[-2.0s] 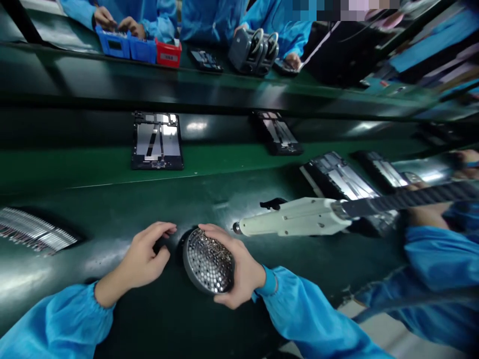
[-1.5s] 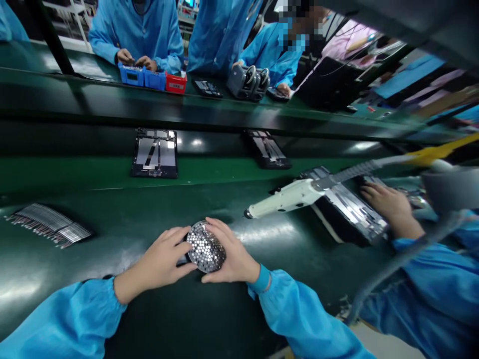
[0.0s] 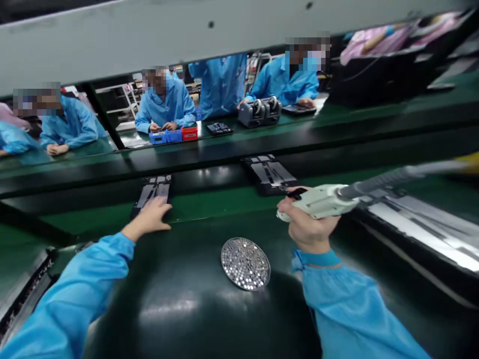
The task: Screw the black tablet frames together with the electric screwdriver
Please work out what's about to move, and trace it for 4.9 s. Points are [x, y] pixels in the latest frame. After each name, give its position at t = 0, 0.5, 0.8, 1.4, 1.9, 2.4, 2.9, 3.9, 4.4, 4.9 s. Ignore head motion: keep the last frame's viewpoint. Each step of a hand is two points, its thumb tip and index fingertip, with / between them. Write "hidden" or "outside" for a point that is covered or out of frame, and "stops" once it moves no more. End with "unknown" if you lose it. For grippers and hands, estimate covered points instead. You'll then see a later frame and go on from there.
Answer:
white electric screwdriver: [315, 200] [327, 193] [310, 192] [303, 193] [304, 195] [296, 196] [285, 198] [224, 219] [186, 231] [175, 239]
black tablet frame: [153, 195] [154, 187] [156, 195] [180, 324] stops
left hand: [174, 226]/[175, 212] [146, 206]/[145, 195] [146, 212]/[146, 201] [143, 312]/[147, 297] [119, 268]/[117, 265] [198, 248]/[200, 246] [201, 264]/[205, 260] [197, 281]/[199, 262] [200, 292]/[201, 269] [199, 296]/[201, 272]

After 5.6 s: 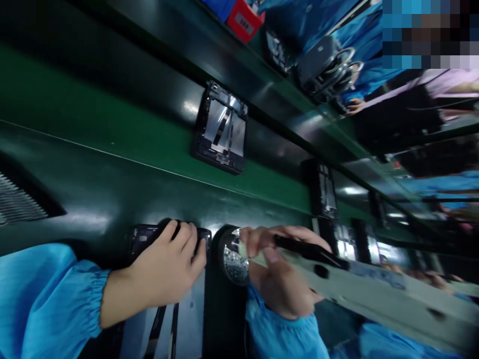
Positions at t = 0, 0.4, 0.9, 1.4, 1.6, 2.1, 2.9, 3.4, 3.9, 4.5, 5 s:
white electric screwdriver: [359, 284] [372, 268] [360, 261] [341, 299] [330, 320] [301, 309] [301, 305] [430, 289] [474, 289] [430, 259] [368, 221]
black tablet frame: [166, 297] [166, 297] [166, 297] [166, 297] [166, 297] [166, 297] [166, 297] [166, 297] [198, 229] [247, 126] [285, 137]
black tablet frame: [222, 128] [222, 128] [222, 128] [222, 128] [222, 128] [222, 128] [222, 128] [222, 128] [222, 128] [222, 128] [140, 49]
right hand: [269, 252]/[292, 237] [294, 238]/[311, 229] [288, 233]/[302, 226] unknown

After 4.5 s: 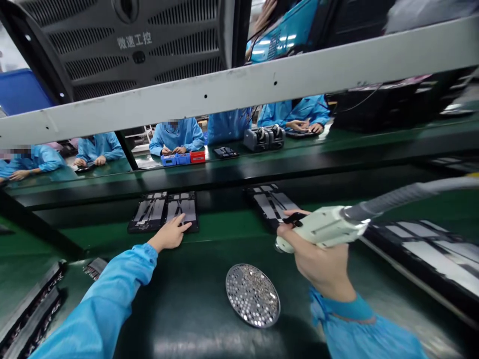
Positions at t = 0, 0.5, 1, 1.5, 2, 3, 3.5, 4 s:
white electric screwdriver: [323, 227] [301, 221] [301, 221] [305, 222] [306, 224] [308, 224] [268, 246] [246, 250]
black tablet frame: [148, 211] [147, 206] [141, 221] [176, 337] stops
left hand: [185, 235]/[187, 224] [142, 219]/[140, 211] [126, 241]/[124, 233] [134, 308]/[131, 305] [120, 282]/[118, 284] [200, 263]/[202, 264] [199, 304]/[204, 279] [202, 318]/[205, 292]
right hand: [279, 223]/[286, 214] [272, 222]/[279, 220] [272, 222]/[278, 218] [269, 224]/[278, 223] [269, 224]/[278, 224] [272, 225]/[280, 219] [235, 248]/[240, 238] [224, 255]/[225, 245]

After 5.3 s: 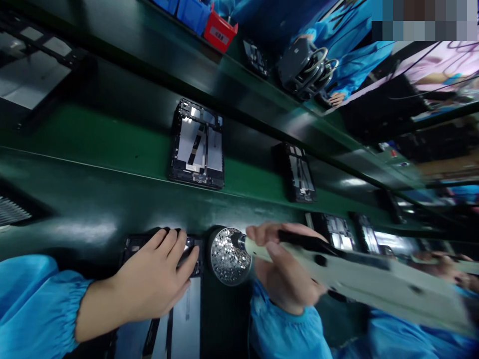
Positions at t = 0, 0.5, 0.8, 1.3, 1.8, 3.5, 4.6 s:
white electric screwdriver: [352, 274] [289, 279] [273, 275] [271, 276] [270, 274] hidden [256, 308]
right hand: [268, 241]/[288, 227] [225, 255]/[237, 241] [222, 255]/[231, 242] [223, 253]/[233, 239] [217, 251]/[226, 244] unknown

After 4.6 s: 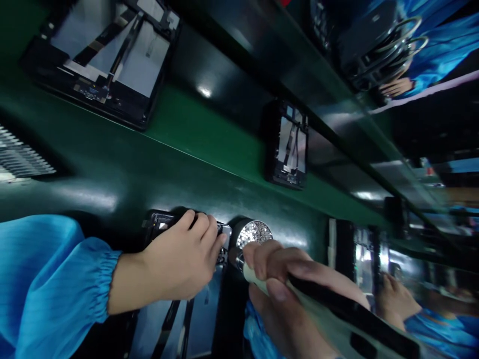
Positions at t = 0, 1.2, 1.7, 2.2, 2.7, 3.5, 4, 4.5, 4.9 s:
white electric screwdriver: [344, 327] outside outside outside outside outside outside [436, 293] [436, 285]
black tablet frame: [181, 289] [261, 60] hidden hidden hidden hidden hidden hidden hidden
black tablet frame: [106, 50] [106, 50] outside hidden [214, 275] stops
left hand: [216, 264]/[226, 233] [178, 137]/[192, 114] [75, 61]/[78, 29] outside [139, 227]/[129, 213] [227, 196]/[224, 188] [200, 227]/[207, 203] [200, 229]/[211, 203] [210, 248]/[217, 222]
right hand: [265, 279]/[296, 274] [433, 252]/[459, 261] unknown

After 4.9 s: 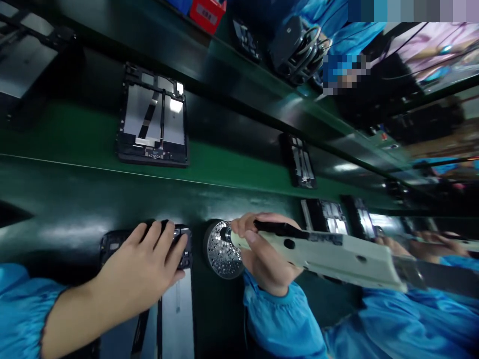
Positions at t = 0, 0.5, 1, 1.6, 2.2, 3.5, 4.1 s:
white electric screwdriver: [318, 253] [326, 247] [312, 260] [296, 260] [325, 254] hidden [298, 293]
left hand: [178, 262]/[182, 235] [196, 271]/[198, 242] [208, 268]/[210, 239] [209, 269]/[211, 240] [207, 268]/[209, 240] [207, 267]/[207, 238] [210, 268]/[211, 239]
right hand: [249, 231]/[263, 221] [258, 228]/[273, 217] [246, 242]/[261, 227] [243, 242]/[253, 231] [269, 235]/[290, 226] unknown

